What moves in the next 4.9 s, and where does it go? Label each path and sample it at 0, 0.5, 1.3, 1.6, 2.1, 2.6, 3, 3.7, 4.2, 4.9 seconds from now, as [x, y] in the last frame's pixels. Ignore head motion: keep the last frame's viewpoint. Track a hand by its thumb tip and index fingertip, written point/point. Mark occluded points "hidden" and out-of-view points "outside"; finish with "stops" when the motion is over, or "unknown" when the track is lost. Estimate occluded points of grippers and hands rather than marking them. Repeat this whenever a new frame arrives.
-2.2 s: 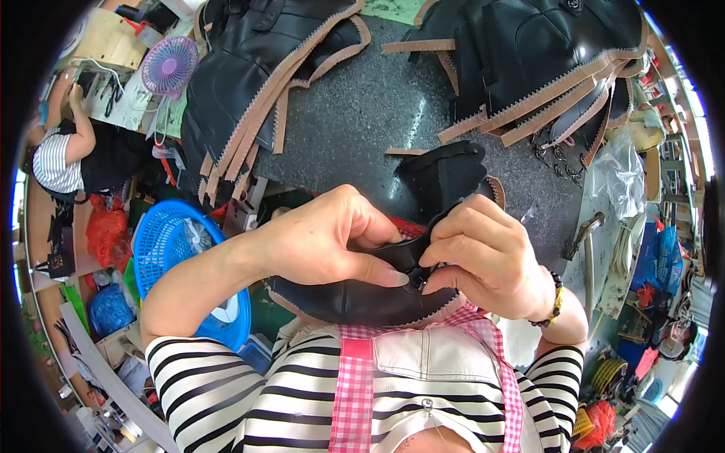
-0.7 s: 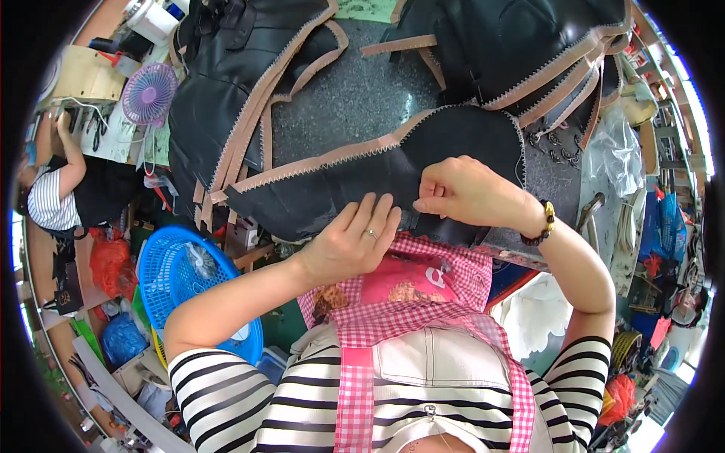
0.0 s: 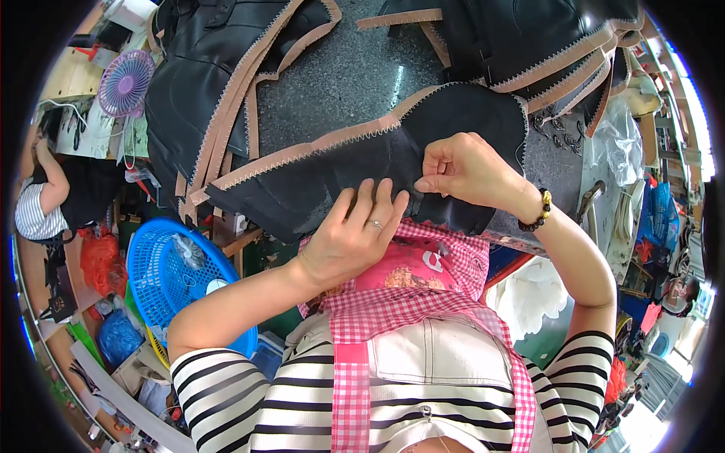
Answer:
black leather shoe upper with tan trim: [379, 164] [411, 156] [417, 249] [428, 243] [450, 237] [381, 267] [364, 190] [358, 159] [356, 162] [345, 163]
left hand: [376, 222]/[400, 193] [373, 213]/[399, 184] [406, 285]/[416, 252] [414, 288]/[417, 256] [406, 295]/[413, 273] [400, 316]/[419, 286] [427, 236]/[444, 215] [376, 209]/[396, 183] [381, 205]/[401, 185] [360, 216]/[374, 190]
right hand: [420, 186]/[435, 179] [548, 182]/[561, 171] [447, 265]/[451, 229] [440, 271]/[450, 248] [435, 279]/[446, 247] [481, 292]/[483, 300] [493, 258]/[516, 226] [417, 188]/[433, 189] [414, 184]/[432, 190] [403, 183]/[424, 184]

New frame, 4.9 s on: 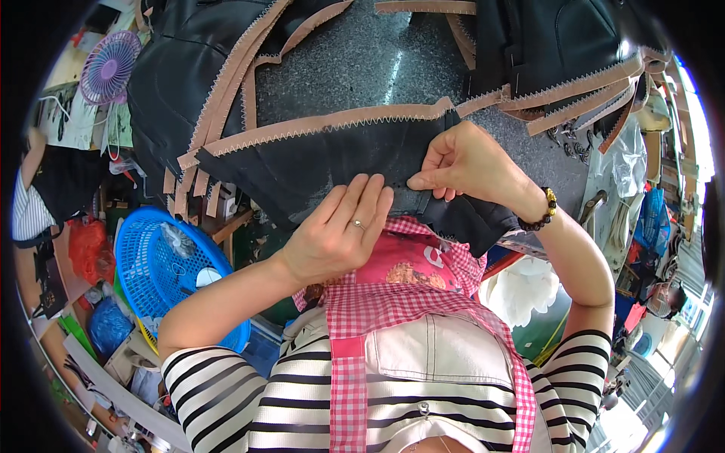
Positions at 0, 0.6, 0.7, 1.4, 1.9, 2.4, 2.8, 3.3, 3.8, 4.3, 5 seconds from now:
black leather shoe upper with tan trim: [351, 159] [347, 164] [347, 163] [350, 159] [425, 117] [424, 253] [452, 232] [465, 240] [455, 246] [453, 254] [462, 248]
hammer with wooden handle: [594, 213] [594, 213] [594, 213] [594, 213] [594, 213] [594, 213] [594, 213] [616, 232] [525, 227] [500, 232] [525, 228]
left hand: [365, 215]/[382, 189] [369, 219]/[382, 191] [371, 219]/[383, 192] [369, 218]/[386, 189] [334, 157]/[326, 137] [418, 223]/[431, 177] [455, 211]/[444, 184] [448, 216]/[455, 202] [453, 222]/[452, 204] [448, 233]/[438, 211] [451, 232]/[444, 215]
right hand: [413, 184]/[434, 185] [409, 187]/[432, 187] [408, 188]/[433, 189] [403, 186]/[429, 186] [478, 368]/[502, 289] [489, 234]/[445, 209] [536, 197]/[540, 174] [605, 230]/[609, 221] [504, 231]/[511, 222] [485, 235]/[491, 225] [501, 230]/[510, 223]

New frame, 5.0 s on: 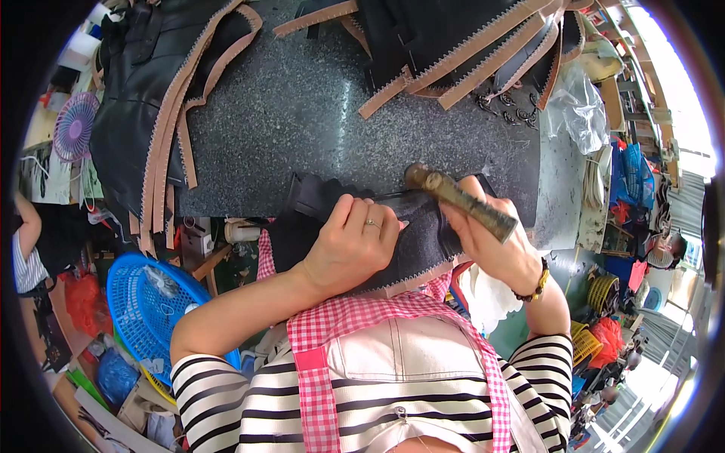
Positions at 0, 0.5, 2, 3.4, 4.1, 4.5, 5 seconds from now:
black leather shoe upper with tan trim: [410, 240] [413, 244] hidden outside stops
hammer with wooden handle: [464, 204] [451, 211] [564, 186] stops
small metal buckle: hidden hidden hidden [427, 234] [417, 231] [438, 248] [434, 244]
right hand: [443, 213]/[450, 203] [440, 218]/[450, 206] [555, 180]/[565, 169] [445, 242]/[440, 225] [429, 244]/[428, 233] [460, 255]/[442, 238] [445, 222]/[449, 235]

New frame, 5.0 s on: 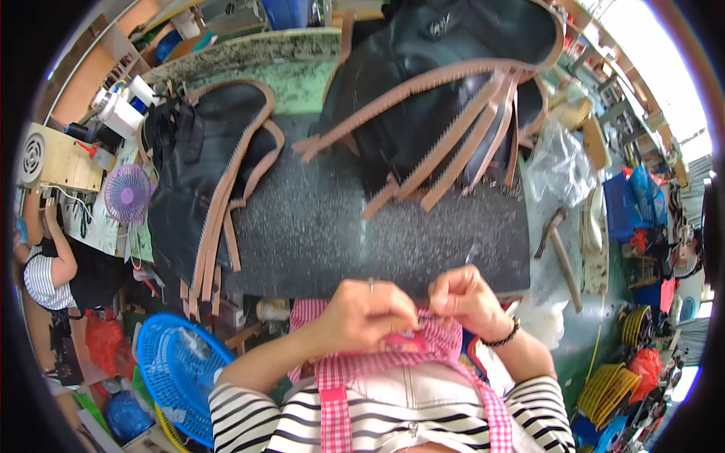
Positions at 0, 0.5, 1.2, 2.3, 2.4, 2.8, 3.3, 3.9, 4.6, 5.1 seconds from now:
black leather shoe upper with tan trim: [198, 170] [198, 170] [198, 170] [262, 250] [292, 294] [334, 297] [341, 293] [359, 291] [365, 294] [368, 292]
small metal buckle: [425, 316] [413, 311] [407, 309] [392, 308] [384, 310] [339, 321] [351, 314] [354, 324] [355, 330] [359, 334]
left hand: [413, 326]/[411, 317] [398, 313]/[401, 307] [388, 322]/[395, 302] [263, 260]/[251, 229] [289, 306]/[279, 275] [330, 330]/[312, 317] [337, 332]/[323, 320] [344, 344]/[332, 332] [346, 351]/[346, 332] [352, 353]/[350, 336]
right hand: [433, 298]/[439, 308] [418, 308]/[420, 303] [410, 304]/[412, 299] [390, 299]/[387, 298] [363, 310]/[358, 308] [348, 319]/[345, 313] [356, 316]/[352, 289] [362, 329]/[366, 324] [367, 334]/[362, 318] [373, 328]/[365, 305]

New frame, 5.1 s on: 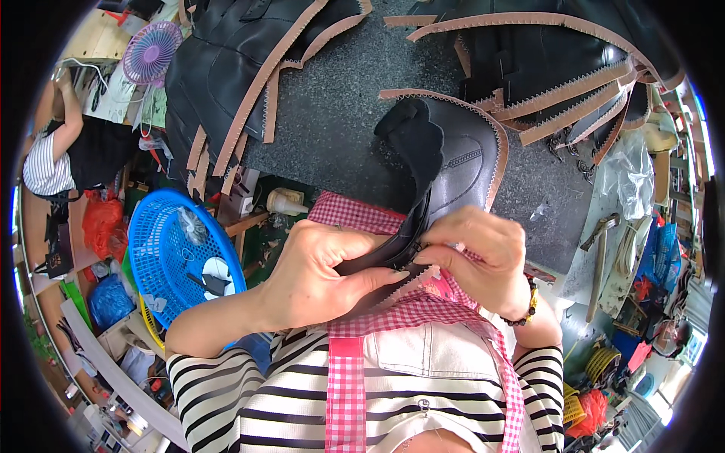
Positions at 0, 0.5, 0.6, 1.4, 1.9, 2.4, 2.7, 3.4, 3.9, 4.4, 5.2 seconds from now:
black leather shoe upper with tan trim: [431, 210] [408, 149] [398, 160] [389, 171] [384, 168] [385, 170] [387, 168] [400, 167] [393, 171] [396, 165] [400, 162]
left hand: [394, 281]/[399, 257] [400, 194]/[427, 173] [396, 200]/[421, 182] [378, 225]/[400, 200] [387, 226]/[399, 211] [389, 227]/[401, 208] [385, 229]/[400, 206] [386, 223]/[418, 202] [392, 226]/[419, 206] [390, 223]/[418, 201] [382, 217]/[410, 193]
right hand: [428, 256]/[433, 224] [493, 247]/[511, 208] [459, 212]/[469, 203] [420, 198]/[438, 205] [416, 194]/[436, 203] [413, 193]/[436, 201] [428, 191]/[441, 194] [441, 202]/[445, 197] [440, 205]/[446, 197] [441, 207]/[448, 194] [442, 194]/[448, 186]

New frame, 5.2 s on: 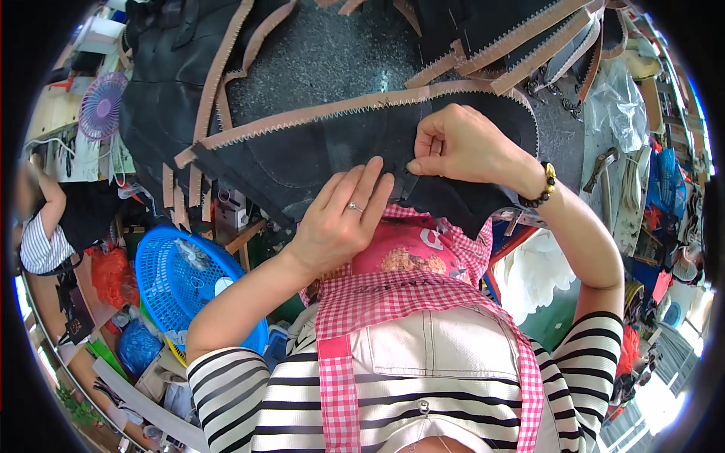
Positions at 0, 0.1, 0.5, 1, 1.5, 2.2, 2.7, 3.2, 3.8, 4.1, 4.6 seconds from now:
black leather shoe upper with tan trim: [368, 145] [371, 143] [373, 146] [374, 141] [365, 152] [360, 148] [347, 151] [351, 152] [345, 148] [370, 146] [397, 143]
hammer with wooden handle: [602, 179] [602, 179] [604, 168] [528, 183] [482, 191] [479, 180] [460, 163] [453, 182] [448, 209] [595, 154] [601, 179]
left hand: [366, 205]/[388, 174] [365, 203]/[390, 173] [366, 202]/[397, 173] [365, 203]/[395, 172] [375, 209]/[396, 178] [371, 214]/[384, 183] [370, 213]/[380, 185] [368, 215]/[379, 184] [370, 216]/[379, 191] [369, 201]/[393, 163] [398, 141]/[392, 132]
right hand: [421, 166]/[427, 156] [472, 130]/[477, 120] [598, 166]/[607, 160] [519, 191]/[509, 171] [457, 202]/[458, 192] [460, 202]/[466, 187] [447, 184]/[452, 165] [432, 193]/[429, 176] [449, 201]/[450, 188] [582, 154]/[589, 143] [588, 149]/[592, 135]

